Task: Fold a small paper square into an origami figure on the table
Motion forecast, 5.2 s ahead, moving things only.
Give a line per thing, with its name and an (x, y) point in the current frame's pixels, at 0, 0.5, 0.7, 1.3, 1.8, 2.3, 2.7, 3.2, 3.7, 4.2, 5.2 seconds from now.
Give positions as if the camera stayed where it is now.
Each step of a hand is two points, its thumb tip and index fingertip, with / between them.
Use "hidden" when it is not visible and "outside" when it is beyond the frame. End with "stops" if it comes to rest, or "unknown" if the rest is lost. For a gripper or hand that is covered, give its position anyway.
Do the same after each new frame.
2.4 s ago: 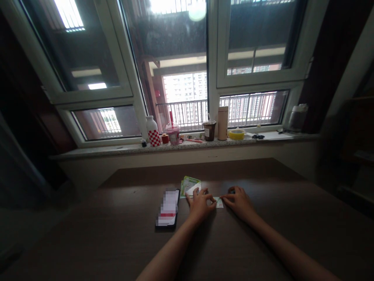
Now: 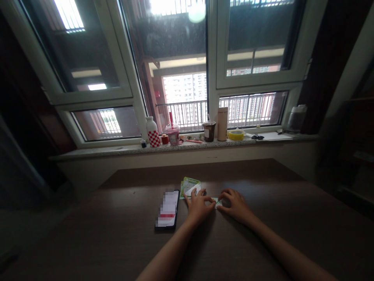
right hand: (219, 206)/(219, 200) (219, 203)/(219, 199) (219, 206)/(219, 198) (223, 201)/(221, 201) (223, 199)/(219, 199) (224, 197)/(220, 195) (221, 199)/(220, 200) (220, 201)/(221, 199) (219, 207)/(221, 199) (222, 200)/(221, 199) (223, 198)/(220, 198)

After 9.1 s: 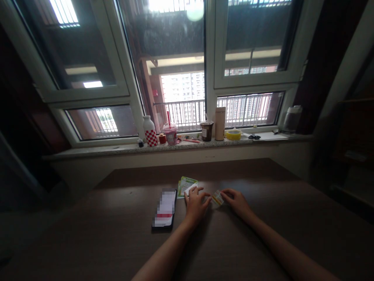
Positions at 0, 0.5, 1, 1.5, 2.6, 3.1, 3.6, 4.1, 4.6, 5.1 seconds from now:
left hand: (210, 198)/(211, 196) (211, 202)/(212, 193) (214, 204)/(214, 201) (213, 205)/(213, 199) (215, 207)/(214, 199) (216, 208)/(214, 201) stops
right hand: (220, 193)/(219, 194) (219, 200)/(217, 194) (219, 200)/(215, 198) (220, 204)/(214, 199) (218, 199)/(216, 197) stops

